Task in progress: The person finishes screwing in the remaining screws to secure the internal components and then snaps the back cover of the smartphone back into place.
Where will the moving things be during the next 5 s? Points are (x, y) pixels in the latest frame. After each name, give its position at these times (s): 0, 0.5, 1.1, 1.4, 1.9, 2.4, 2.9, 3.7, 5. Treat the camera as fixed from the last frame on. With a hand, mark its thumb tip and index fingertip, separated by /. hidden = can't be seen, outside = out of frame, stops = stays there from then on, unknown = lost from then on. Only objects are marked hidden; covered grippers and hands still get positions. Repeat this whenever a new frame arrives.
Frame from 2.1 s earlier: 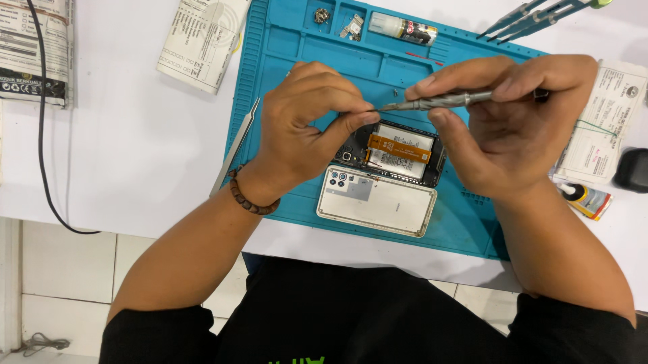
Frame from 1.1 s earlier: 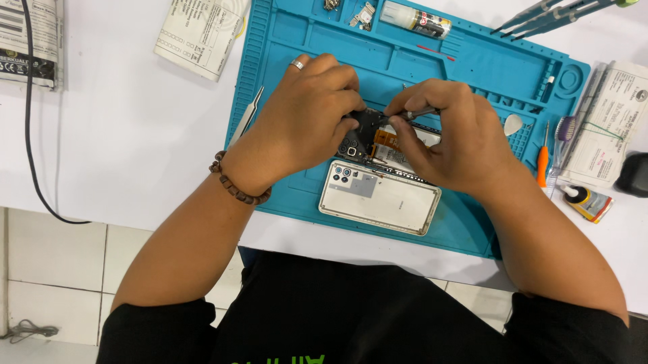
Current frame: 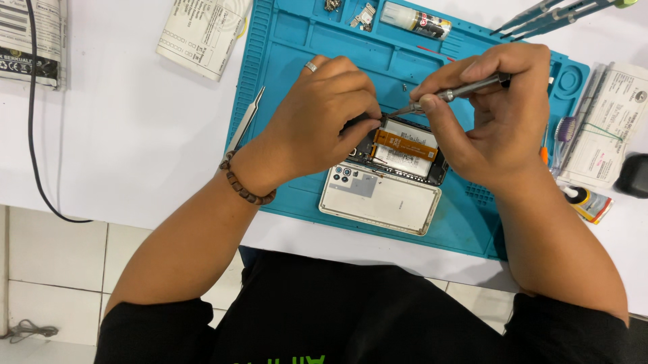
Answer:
silver precision screwdriver: (451, 94) (438, 109) (423, 109) (422, 110) (413, 116) (404, 122) hidden hidden (405, 121)
left hand: (379, 120)/(372, 124) (381, 118)/(371, 125) (359, 117)/(355, 109) (359, 117)/(354, 111) (358, 118)/(354, 112) (358, 116)/(356, 111) (354, 121)/(355, 111) (360, 118)/(360, 108) (360, 118)/(359, 107)
right hand: (431, 93)/(474, 79) (420, 117)/(458, 102) (401, 114)/(426, 102) (398, 116)/(422, 103) (391, 124)/(411, 113) (387, 123)/(411, 116) (391, 127)/(404, 141) (392, 127)/(402, 138) (392, 123)/(409, 118)

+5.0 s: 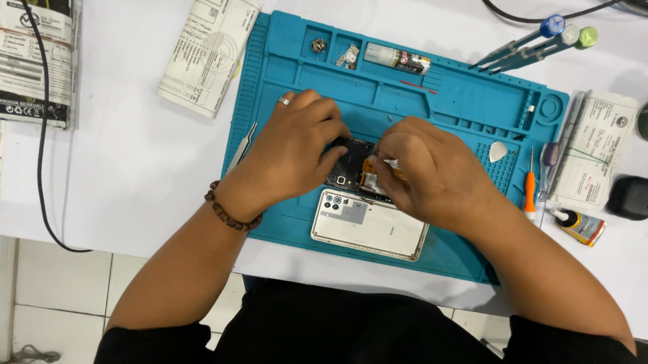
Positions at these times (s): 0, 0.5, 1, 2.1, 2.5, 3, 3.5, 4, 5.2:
silver precision screwdriver: (385, 157) (388, 158) (391, 159) (519, 103) (486, 149) (471, 148) (461, 150) (410, 135) (364, 125)
left hand: (347, 150)/(346, 140) (347, 150)/(346, 143) (361, 131)/(356, 124) (386, 114)/(383, 116) (369, 156)/(353, 153) (361, 156)/(336, 144) (356, 149)/(333, 143) (349, 148)/(351, 131) (335, 150)/(333, 139)
right hand: (374, 158)/(387, 154) (367, 157)/(390, 160) (372, 164)/(389, 155) (483, 99)/(544, 90) (459, 145)/(543, 142) (445, 146)/(529, 140) (433, 153)/(514, 145) (391, 140)/(433, 129) (349, 135)/(362, 116)

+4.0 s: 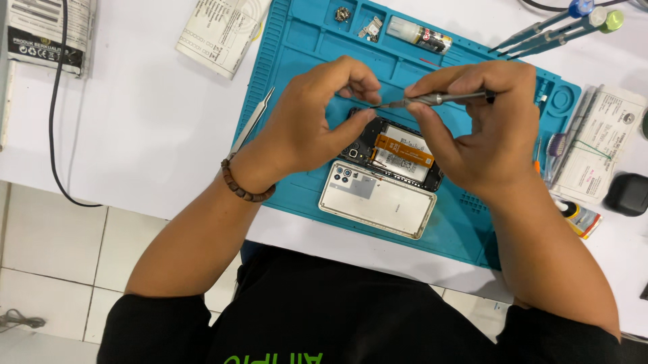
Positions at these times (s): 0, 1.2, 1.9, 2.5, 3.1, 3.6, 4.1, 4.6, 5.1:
silver precision screwdriver: (437, 99) (386, 94) (379, 96) (378, 97) (370, 98) (373, 95) (371, 96) (405, 89) (443, 82)
left hand: (372, 113)/(376, 95) (351, 121)/(350, 111) (352, 122)/(351, 109) (351, 120)/(349, 111) (352, 127)/(350, 110) (352, 125)/(350, 109) (352, 126)/(351, 109) (351, 126)/(346, 113) (352, 125)/(348, 117)
right hand: (416, 106)/(464, 92) (369, 105)/(386, 83) (372, 101)/(382, 86) (362, 87)/(386, 90) (359, 102)/(375, 85) (369, 95)/(379, 86) (373, 100)/(381, 89) (364, 100)/(372, 104) (361, 100)/(367, 97)

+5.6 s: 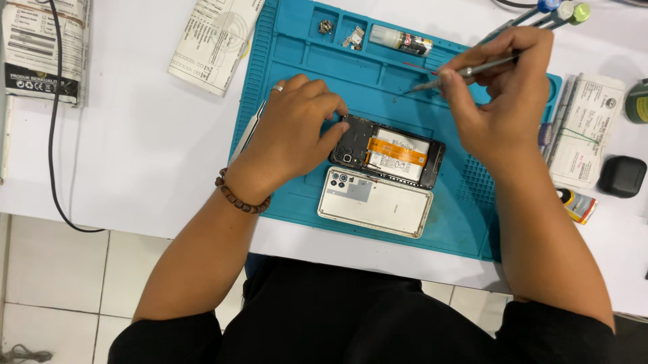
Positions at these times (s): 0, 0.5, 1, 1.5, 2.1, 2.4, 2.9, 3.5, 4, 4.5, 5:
silver precision screwdriver: (464, 73) (454, 76) (447, 78) (460, 75) (446, 82) (443, 81) (436, 84) (427, 86) (444, 81) (450, 83) (449, 87)
left hand: (347, 124)/(343, 118) (349, 121)/(344, 112) (350, 120)/(344, 111) (362, 114)/(362, 98) (369, 106)/(365, 114) (365, 104)/(363, 111) (370, 108)/(366, 110) (335, 89)/(342, 93) (347, 95)/(349, 88) (374, 118)/(378, 99) (379, 113)/(374, 120)
right hand: (451, 69)/(491, 56) (438, 72)/(471, 59) (430, 75)/(459, 59) (450, 65)/(493, 58) (434, 75)/(475, 65) (432, 74)/(472, 64) (424, 78)/(462, 66) (411, 85)/(442, 73) (433, 75)/(457, 66) (444, 71)/(478, 62) (439, 77)/(476, 66)

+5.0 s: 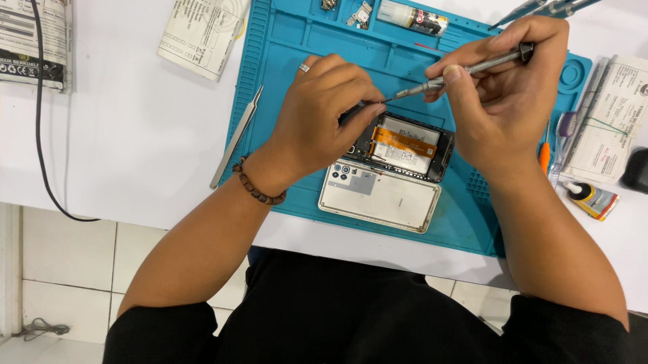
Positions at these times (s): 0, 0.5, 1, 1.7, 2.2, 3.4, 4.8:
silver precision screwdriver: (464, 73) (441, 95) (414, 132) (379, 153) (374, 159) (374, 162) (370, 168)
left hand: (384, 101)/(377, 109) (379, 100)/(370, 112) (355, 147)/(367, 97) (344, 154)/(360, 117) (349, 150)/(363, 109) (335, 73)/(333, 82) (337, 92)/(354, 72)
right hand: (452, 62)/(496, 50) (429, 99)/(472, 88) (399, 137)/(429, 122) (375, 157)/(389, 145) (357, 172)/(389, 158) (362, 169)/(394, 168) (364, 169)/(379, 160)

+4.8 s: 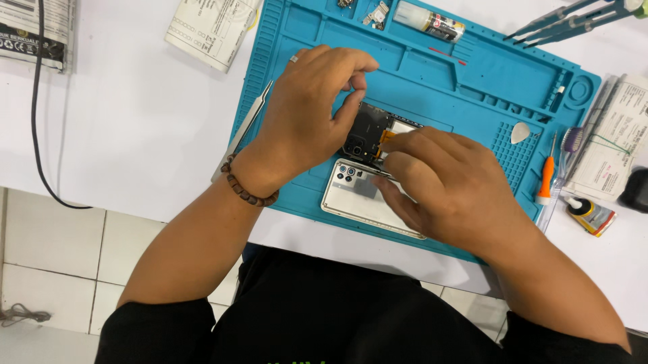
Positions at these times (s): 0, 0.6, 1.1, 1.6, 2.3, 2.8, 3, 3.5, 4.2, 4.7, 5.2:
silver precision screwdriver: (383, 171) (381, 164) (383, 162) (501, 119) (460, 126) (384, 123) (381, 124) (375, 131) (380, 143) (374, 131) (380, 124)
left hand: (352, 92)/(372, 72) (363, 100)/(374, 75) (374, 102)/(374, 75) (384, 129)/(385, 94) (381, 123)/(386, 86) (342, 110)/(341, 73) (343, 118)/(340, 75) (346, 125)/(341, 77) (344, 124)/(337, 80) (346, 123)/(332, 87) (346, 123)/(334, 86)
right hand: (375, 172)/(393, 163) (384, 165)/(399, 163) (385, 164)/(402, 167) (473, 118)/(558, 115) (434, 134)/(502, 135) (374, 133)/(394, 113) (372, 135)/(389, 112) (364, 136)/(377, 124) (350, 133)/(383, 138) (353, 131)/(388, 131) (354, 128)/(394, 123)

